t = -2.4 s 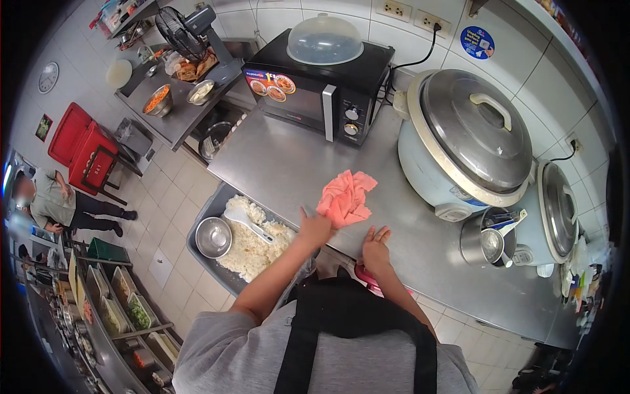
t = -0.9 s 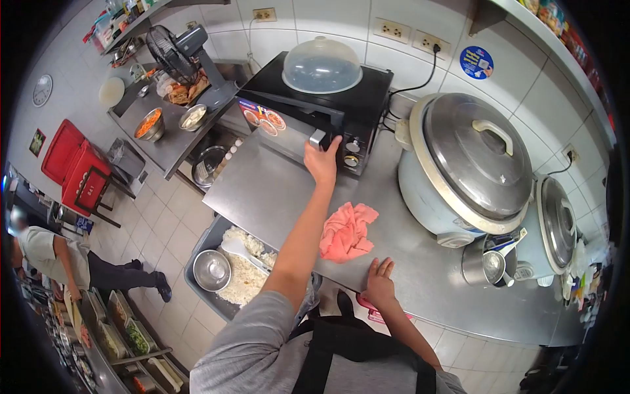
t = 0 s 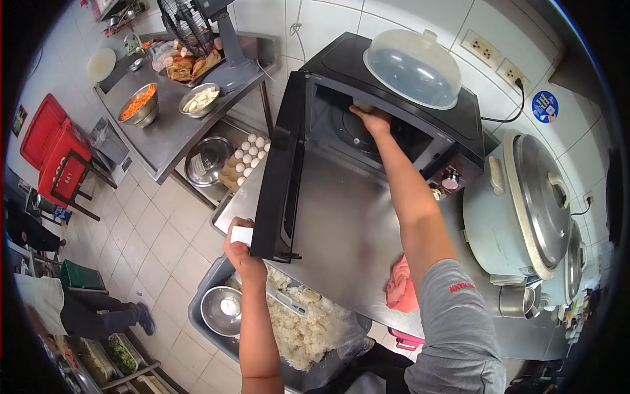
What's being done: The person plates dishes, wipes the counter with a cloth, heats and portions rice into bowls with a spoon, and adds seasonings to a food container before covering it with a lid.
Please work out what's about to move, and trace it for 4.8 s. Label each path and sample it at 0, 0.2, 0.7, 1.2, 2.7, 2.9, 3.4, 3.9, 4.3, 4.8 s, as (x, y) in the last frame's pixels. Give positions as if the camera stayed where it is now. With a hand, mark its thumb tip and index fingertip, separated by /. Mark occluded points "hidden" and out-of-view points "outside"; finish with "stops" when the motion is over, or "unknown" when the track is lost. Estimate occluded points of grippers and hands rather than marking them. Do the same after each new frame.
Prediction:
pink cloth: (401, 286) (401, 286) (401, 286) (401, 286) (401, 286) (401, 286) (401, 286) (408, 270) (435, 294) (452, 300)
black microwave door: (281, 167) (282, 168) (291, 168) (392, 158) (399, 157) stops
small white bowl: (364, 105) (363, 103) (365, 144) (461, 309) (488, 308) stops
small white bowl: hidden hidden hidden hidden (560, 305) (560, 305) (555, 303) (539, 345) (526, 340) (526, 340)
left hand: (228, 243)/(250, 233) (229, 245)/(250, 235) (243, 246)/(263, 231) (421, 191)/(412, 197) (487, 331)/(494, 303) (492, 329)/(494, 315) (490, 335)/(488, 330) (438, 292)/(438, 282) (459, 301)/(455, 296) (469, 322)/(459, 321)
right hand: (347, 109)/(372, 93) (349, 108)/(374, 92) (355, 164)/(401, 128) (451, 323)/(493, 298) (545, 319)/(543, 319) (548, 315)/(550, 313) (551, 299)/(562, 292) (517, 356)/(530, 329) (491, 345)/(511, 314) (478, 325)/(498, 292)

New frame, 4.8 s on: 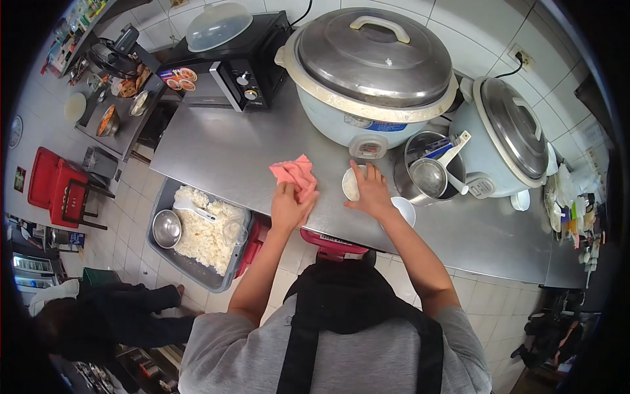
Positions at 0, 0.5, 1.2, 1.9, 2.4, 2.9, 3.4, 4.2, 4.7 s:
pink cloth: (297, 176) (307, 194) (310, 212) (330, 224) (332, 209) (357, 205) (340, 205) (306, 185) (309, 196)
small white bowl: (357, 184) (358, 184) (337, 202) (342, 205) (350, 195) (377, 197) (339, 178) (306, 144) (308, 146)
small white bowl: (400, 213) (400, 213) (400, 213) (396, 213) (385, 203) stops
white plastic rice paddle: (456, 182) (456, 182) (456, 182) (456, 182) (456, 182) (456, 182) (456, 182) (468, 177) (431, 190)
left hand: (308, 192)/(297, 192) (309, 182)/(316, 177) (313, 199)/(323, 184) (319, 192)/(339, 185) (356, 194)/(348, 176) (367, 218)/(367, 195) (327, 173)/(333, 164) (295, 162)/(289, 166) (298, 194)/(292, 185)
right hand: (349, 206)/(354, 161) (356, 208)/(352, 164) (340, 222)/(352, 177) (406, 217)/(408, 209) (384, 212)/(392, 198) (392, 211)/(388, 201) (428, 207)/(428, 202) (474, 200)/(475, 193) (453, 211)/(448, 198)

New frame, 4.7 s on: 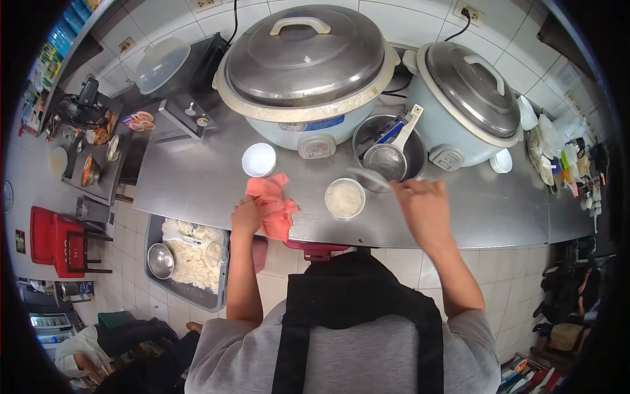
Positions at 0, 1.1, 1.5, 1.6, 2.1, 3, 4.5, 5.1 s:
small white bowl: (345, 198) (348, 198) (350, 196) (350, 196) (348, 200) (327, 206) stops
white plastic rice paddle: (376, 178) (365, 201) (369, 200) (369, 192) (366, 192) (356, 212) (340, 200) (335, 212)
left hand: (260, 207)/(254, 199) (354, 219)/(323, 173) (357, 220)/(325, 172) (358, 220)/(326, 172) (357, 221)/(324, 177) (332, 230)/(299, 184) (338, 226)/(299, 183) (339, 229)/(301, 188)
right hand: (405, 195)/(397, 183) (395, 219)/(384, 204) (397, 218)/(387, 205) (398, 215)/(390, 203) (390, 214)/(384, 203) (367, 239)/(367, 226) (358, 224)/(354, 211) (355, 239)/(353, 224)

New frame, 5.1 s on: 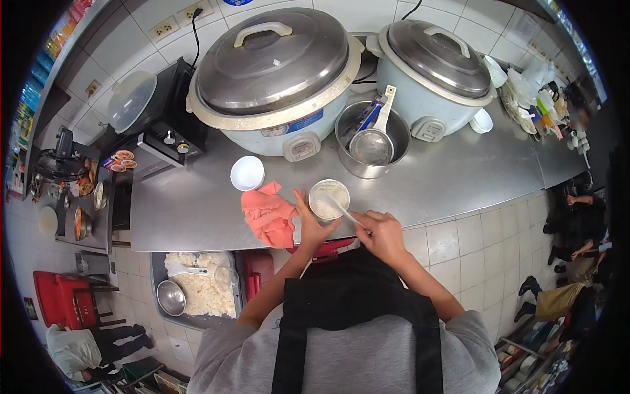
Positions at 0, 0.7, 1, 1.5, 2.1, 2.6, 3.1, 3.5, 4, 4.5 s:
small white bowl: (329, 200) (333, 199) (339, 206) (473, 204) (528, 166) (555, 165) (569, 162) (572, 151) (572, 141) (573, 137)
white plastic rice paddle: (336, 205) (386, 137) (417, 123) (533, 204) (549, 211) (568, 212) (584, 201) (584, 182) (584, 158) (580, 137)
left hand: (341, 222)/(295, 191) (343, 218)/(318, 174) (349, 225)/(323, 181) (477, 222)/(472, 178) (530, 178)/(536, 149) (556, 173)/(562, 152) (570, 169)/(573, 150) (573, 157)/(574, 140) (574, 147)/(573, 133) (577, 152)/(573, 143)
right hand: (362, 226)/(356, 213) (405, 176)/(405, 161) (431, 159)/(431, 147) (529, 224)/(529, 220) (548, 225)/(548, 223) (568, 219)/(566, 219) (584, 207)/(582, 207) (584, 188)/(584, 187) (586, 165)/(585, 162) (583, 144)/(582, 141)

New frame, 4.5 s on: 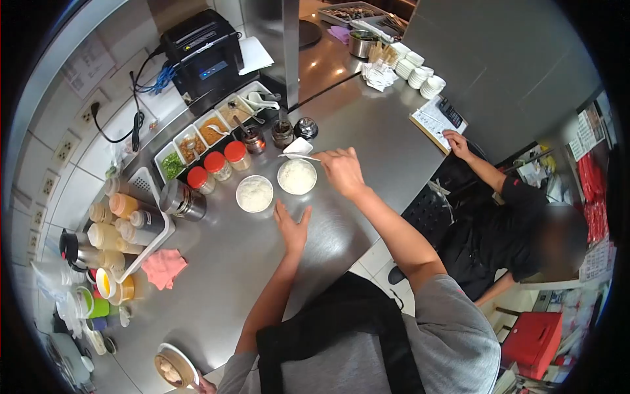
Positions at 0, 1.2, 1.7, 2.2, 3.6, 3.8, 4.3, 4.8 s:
white plastic rice paddle: (299, 156) (307, 171) (304, 164) (298, 182) (310, 178) (319, 173) (310, 179) (286, 95)
small white bowl: (296, 176) (300, 186) (299, 194) stops
left hand: (310, 209)/(277, 198) (319, 191)/(271, 184) (319, 202)/(270, 194) (319, 204)/(274, 192) (322, 199)/(273, 196) (328, 202)/(278, 202) (322, 200)/(271, 202) (297, 225)/(262, 217)
right hand: (327, 165)/(316, 158) (339, 167)/(325, 164) (337, 167)/(324, 162) (327, 173)/(317, 171) (331, 177)/(322, 169) (337, 187)/(330, 177) (330, 197)/(325, 186) (305, 112)/(300, 101)

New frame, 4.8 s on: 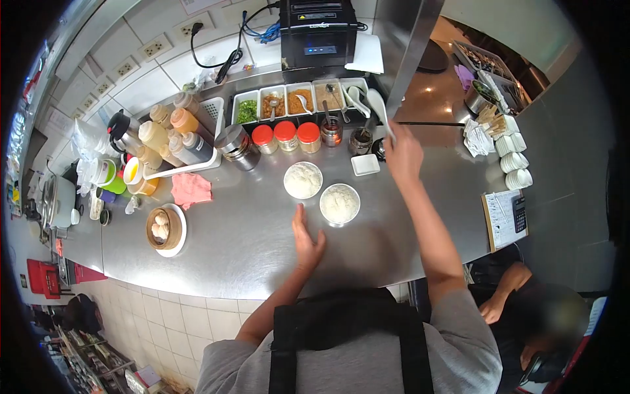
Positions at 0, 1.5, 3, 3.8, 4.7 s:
white plastic rice paddle: (380, 111) (364, 189) (351, 207) (315, 167) (311, 168)
small white bowl: (340, 203) (341, 204) (339, 205) (311, 226) (320, 219)
left hand: (322, 231)/(296, 205) (349, 223)/(326, 188) (346, 223)/(323, 183) (325, 242)/(290, 211) (328, 238)/(298, 207)
right hand: (389, 137)/(390, 124) (379, 204)/(382, 196) (364, 219)/(363, 212) (332, 175)/(330, 166) (335, 177)/(331, 172)

